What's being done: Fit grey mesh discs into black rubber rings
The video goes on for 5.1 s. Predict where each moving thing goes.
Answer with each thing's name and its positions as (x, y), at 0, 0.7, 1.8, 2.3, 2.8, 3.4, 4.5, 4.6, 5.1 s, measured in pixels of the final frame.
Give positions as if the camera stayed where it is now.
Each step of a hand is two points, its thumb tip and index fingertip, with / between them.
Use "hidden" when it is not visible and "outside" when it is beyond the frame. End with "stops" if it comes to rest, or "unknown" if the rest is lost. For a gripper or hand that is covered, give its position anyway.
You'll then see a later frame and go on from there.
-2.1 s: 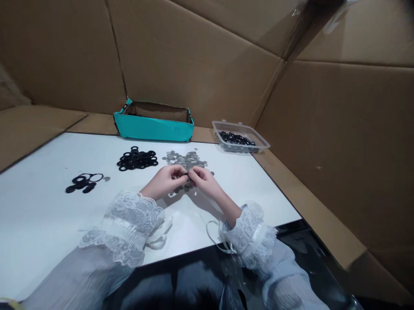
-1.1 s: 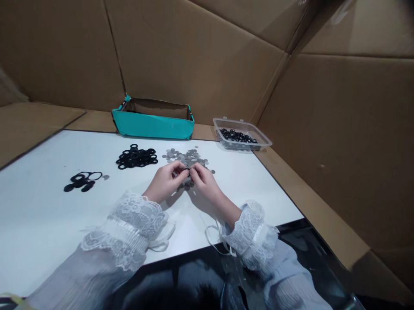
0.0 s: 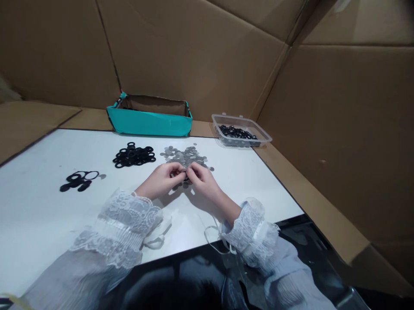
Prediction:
left hand: (190, 173)/(185, 179) (188, 173)/(185, 178) (188, 168)/(183, 175) (190, 172)/(186, 176) (187, 168)/(183, 173) (186, 166)/(184, 172) (190, 171)/(188, 170) (188, 169)/(186, 172) (186, 167)/(186, 167)

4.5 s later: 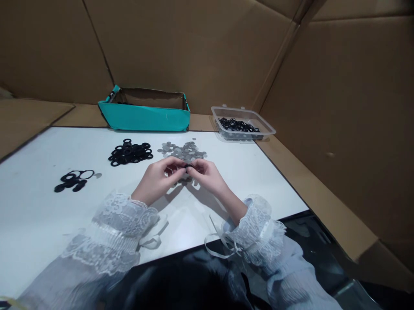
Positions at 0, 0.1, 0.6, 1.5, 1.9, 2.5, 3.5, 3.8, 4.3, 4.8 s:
right hand: (185, 170)/(188, 173) (185, 170)/(189, 174) (184, 168)/(187, 171) (182, 171)/(186, 176) (183, 168)/(187, 172) (183, 167)/(185, 167) (182, 168)/(184, 169) (184, 167)/(187, 171) (183, 168)/(183, 164) (183, 173)/(182, 169)

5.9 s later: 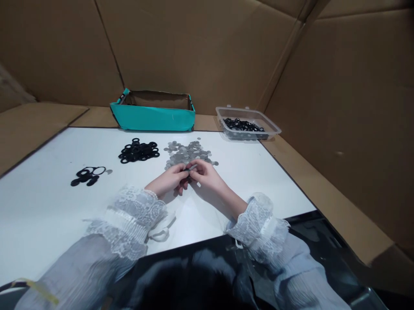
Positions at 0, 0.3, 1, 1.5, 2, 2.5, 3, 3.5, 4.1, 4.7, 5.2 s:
black rubber ring: (191, 169) (191, 170) (188, 168) (235, 124) hidden hidden hidden hidden hidden hidden hidden
grey mesh disc: (191, 169) (191, 170) (188, 168) (235, 124) hidden hidden hidden hidden hidden hidden hidden
black rubber ring: hidden hidden hidden hidden hidden (159, 148) (211, 148) (210, 151) (206, 153) (192, 181) (196, 168)
grey mesh disc: hidden hidden hidden hidden hidden hidden hidden hidden (186, 152) (187, 151) (192, 164)
left hand: (190, 173)/(191, 174) (190, 173)/(192, 174) (190, 172)/(189, 172) (143, 149)/(146, 150) (126, 156)/(126, 153) (161, 153)/(158, 147) (176, 152)/(177, 152) (180, 156)/(180, 156) (190, 153)/(187, 156) (192, 154)/(189, 155) (194, 163)/(192, 162)
right hand: (190, 172)/(186, 169) (191, 171)/(185, 168) (190, 171)/(184, 168) (234, 124)/(228, 125) (245, 113)/(243, 117) (201, 147)/(200, 147) (206, 148)/(208, 150) (208, 150)/(208, 152) (201, 153)/(208, 154) (186, 184)/(190, 186) (193, 169)/(198, 171)

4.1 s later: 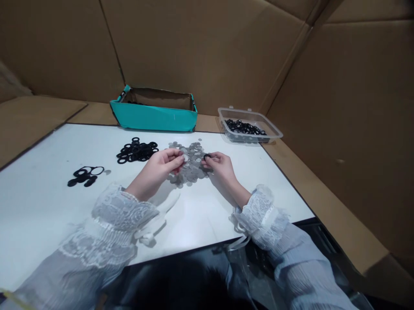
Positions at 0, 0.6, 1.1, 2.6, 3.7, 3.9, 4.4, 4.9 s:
black rubber ring: (207, 157) (191, 187) (195, 172) (190, 175) (196, 174) (198, 181) (196, 175) (196, 182)
grey mesh disc: (184, 157) (186, 156) (191, 169) (190, 176) (196, 173) (197, 179) (196, 175) (196, 180)
left hand: (189, 158)/(186, 160) (191, 160)/(188, 160) (194, 168)/(191, 166) (191, 173)/(188, 177) (197, 173)/(193, 179) (198, 180)/(194, 185) (196, 175)/(193, 181) (197, 181)/(193, 186)
right hand: (202, 157)/(208, 158) (184, 190)/(188, 191) (191, 174)/(197, 176) (186, 175)/(196, 179) (193, 165)/(199, 178) (191, 172)/(200, 183) (194, 171)/(201, 184) (194, 175)/(202, 184)

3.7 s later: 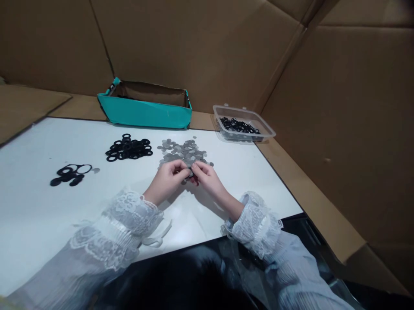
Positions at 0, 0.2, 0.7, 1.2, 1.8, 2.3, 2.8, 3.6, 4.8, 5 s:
black rubber ring: (191, 172) (192, 180) (190, 174) (190, 180) (190, 180) (187, 175) (186, 170) (186, 171) (189, 175) (214, 161)
grey mesh disc: (191, 171) (191, 178) (190, 174) (190, 179) (190, 178) (187, 175) (186, 171) (186, 171) (189, 175) (214, 161)
left hand: (192, 172)/(187, 177) (193, 178)/(188, 183) (191, 174)/(188, 179) (191, 179)/(187, 184) (189, 179)/(185, 183) (190, 175)/(187, 178) (187, 169)/(184, 172) (189, 174)/(187, 178) (193, 178)/(192, 182) (173, 157)/(172, 160)
right hand: (188, 164)/(194, 176) (186, 170)/(194, 181) (189, 169)/(196, 182) (188, 173)/(197, 182) (189, 177)/(197, 187) (189, 170)/(194, 180) (187, 171)/(193, 177) (187, 173)/(187, 169) (192, 174)/(186, 173) (219, 160)/(215, 159)

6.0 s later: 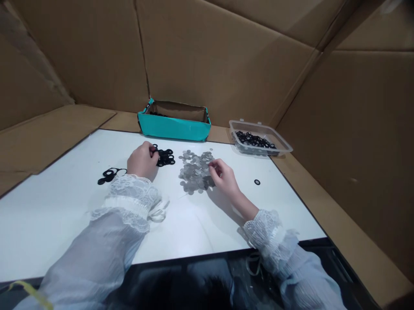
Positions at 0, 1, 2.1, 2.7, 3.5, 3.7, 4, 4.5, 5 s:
black rubber ring: (155, 151) (195, 185) (199, 177) (207, 176) (205, 176) (210, 176) stops
grey mesh disc: hidden hidden (199, 176) (207, 176) (205, 175) (210, 176) (207, 180) (209, 174) (209, 178)
left hand: (158, 153)/(158, 151) (192, 168)/(191, 171) (199, 178)/(198, 177) (207, 175)/(204, 179) (203, 172)/(202, 176) (209, 174)/(206, 180) (210, 183)/(206, 187) (210, 173)/(207, 179) (209, 178)/(206, 182)
right hand: (209, 168)/(208, 169) (194, 185)/(196, 186) (198, 180)/(200, 181) (206, 173)/(210, 178) (204, 177)/(209, 182) (208, 174)/(210, 182) (205, 180)/(211, 189) (209, 171)/(211, 181) (209, 174)/(211, 186)

